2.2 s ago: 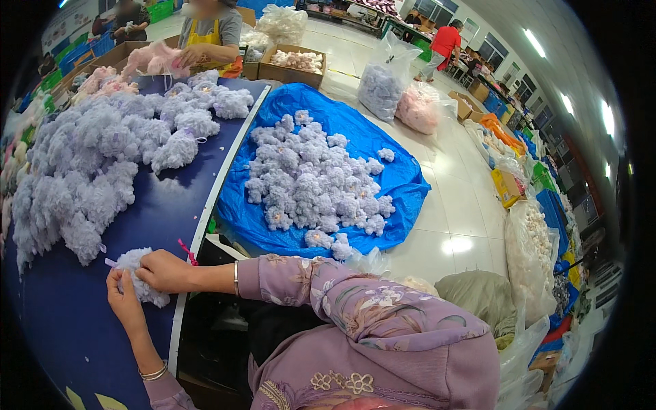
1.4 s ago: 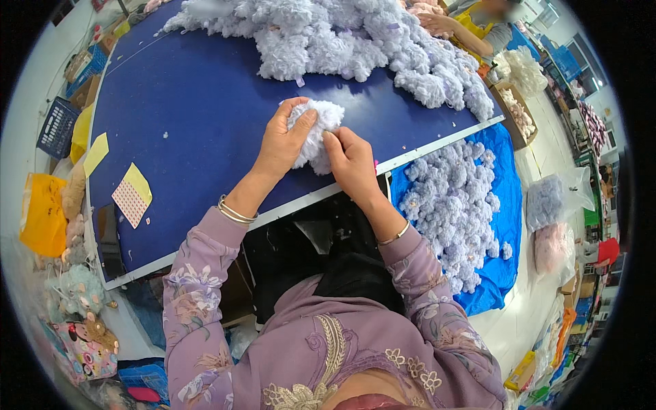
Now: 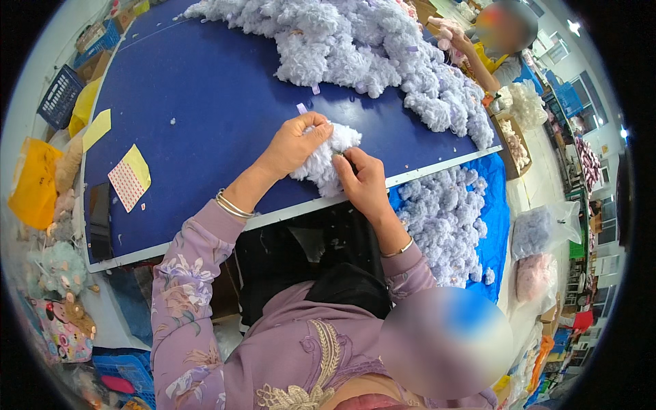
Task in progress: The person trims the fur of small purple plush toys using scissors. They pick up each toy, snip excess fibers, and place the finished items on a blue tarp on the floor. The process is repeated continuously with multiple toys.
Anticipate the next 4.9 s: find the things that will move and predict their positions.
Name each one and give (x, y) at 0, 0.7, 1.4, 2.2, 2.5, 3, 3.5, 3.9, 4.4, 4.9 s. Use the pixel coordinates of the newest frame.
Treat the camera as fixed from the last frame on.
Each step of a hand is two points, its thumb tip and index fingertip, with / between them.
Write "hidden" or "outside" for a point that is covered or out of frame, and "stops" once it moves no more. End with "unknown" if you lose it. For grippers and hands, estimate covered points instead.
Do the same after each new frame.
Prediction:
small black thread snips with red cord: (340, 154) (344, 153) (388, 141) (376, 142) (368, 143) (495, 139) (478, 144) (493, 147) (372, 138) (361, 152)
fluffy purple plush toy: (326, 156) (326, 159) (269, 135) (162, 125) (145, 131) (141, 141) stops
fluffy purple plush toy: (478, 131) (478, 131) (478, 131) (478, 131) (478, 131) (478, 131) (476, 130) (491, 125) (330, 150) (334, 165)
left hand: (329, 129)/(330, 131) (328, 128)/(334, 130) (268, 101)/(270, 102) (173, 140)/(156, 112) (147, 147)/(138, 121) (275, 150)/(280, 130) (284, 151)/(290, 141) (294, 151)/(303, 143) (325, 161)/(323, 132) (333, 171)/(329, 139)
right hand: (335, 160)/(343, 165) (339, 163)/(348, 166) (378, 144)/(372, 152) (367, 151)/(368, 156) (360, 147)/(356, 152) (485, 132)/(490, 131) (470, 141)/(477, 144) (482, 141)/(480, 144) (353, 143)/(346, 128) (334, 162)/(335, 139)

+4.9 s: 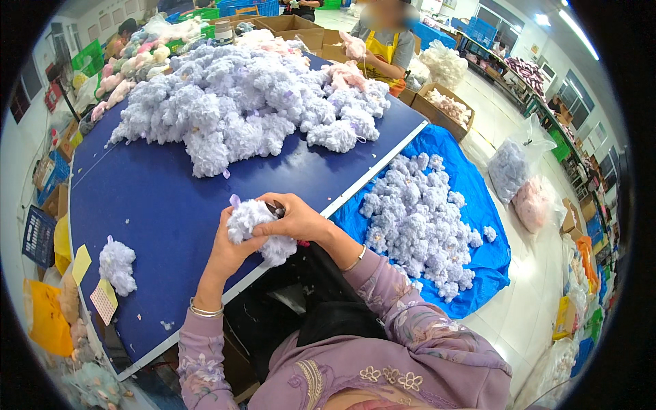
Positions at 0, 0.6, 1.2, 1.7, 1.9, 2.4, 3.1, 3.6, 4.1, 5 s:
small black thread snips with red cord: (276, 210) (281, 203) (284, 211) (280, 210) (279, 210) (280, 210) (274, 218) (326, 180) (344, 134) (287, 187)
fluffy purple plush toy: (260, 231) (258, 224) (267, 235) (257, 227) (259, 230) (259, 231) (256, 221) (296, 161) hidden hidden
fluffy purple plush toy: (331, 136) (331, 136) (331, 136) (331, 136) (331, 136) (331, 136) (331, 136) (328, 136) (325, 136) (259, 207)
left hand: (262, 236)/(250, 211) (261, 228)/(253, 211) (268, 237)/(265, 225) (262, 231)/(258, 217) (262, 233)/(257, 216) (261, 229)/(259, 219) (224, 202)/(244, 213) (206, 201)/(226, 220) (224, 201)/(233, 218) (266, 224)/(267, 215)
right hand: (255, 230)/(252, 210) (258, 218)/(259, 199) (262, 229)/(259, 220) (258, 225)/(257, 207) (258, 227)/(255, 207) (260, 226)/(264, 214) (256, 236)/(250, 223) (302, 186)/(293, 167) (333, 150)/(341, 126) (257, 214)/(257, 193)

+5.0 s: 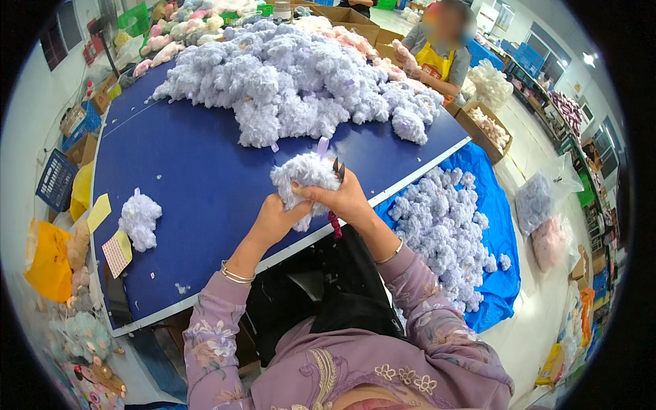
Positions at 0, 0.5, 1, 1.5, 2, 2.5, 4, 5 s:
small black thread snips with red cord: (338, 171) (336, 174) (338, 172) (343, 170) hidden hidden hidden (319, 158)
fluffy purple plush toy: (409, 125) (409, 125) (409, 125) (409, 125) (391, 120) (371, 131) (301, 173) (286, 173)
left hand: (308, 205)/(310, 196) (304, 201)/(306, 192) (314, 208)/(310, 203) (308, 206)/(303, 192) (309, 176)/(309, 174) (296, 167)/(294, 157) (304, 175)/(302, 160) (277, 179)/(280, 166)
right hand: (304, 192)/(306, 172) (299, 190)/(307, 168) (307, 190)/(302, 185) (322, 181)/(316, 178) (386, 132)/(403, 117) (356, 159)/(369, 141) (304, 200)/(314, 163) (296, 181)/(302, 160)

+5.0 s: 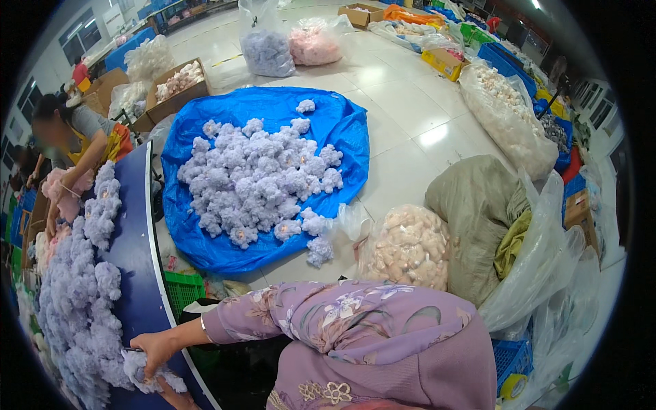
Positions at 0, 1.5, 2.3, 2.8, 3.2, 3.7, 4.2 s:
small black thread snips with red cord: (134, 350) (136, 353) (139, 336) (143, 335) (121, 253) (121, 289) (123, 332)
fluffy purple plush toy: (150, 372) (152, 374) (154, 366) (149, 362) (73, 200) hidden hidden
fluffy purple plush toy: (107, 280) (107, 280) (107, 280) (107, 280) (107, 280) (120, 302) (148, 357)
left hand: (157, 375)/(148, 365) (161, 359)/(152, 353) (163, 367)/(159, 360) (162, 364)/(159, 357) (155, 367)/(153, 357) (163, 363)/(153, 359) (169, 363)/(158, 358)
right hand: (152, 379)/(138, 360) (157, 381)/(149, 370) (138, 349)/(145, 354) (144, 349)/(151, 347) (107, 255)/(107, 268) (135, 295)/(116, 290) (141, 358)/(129, 342)

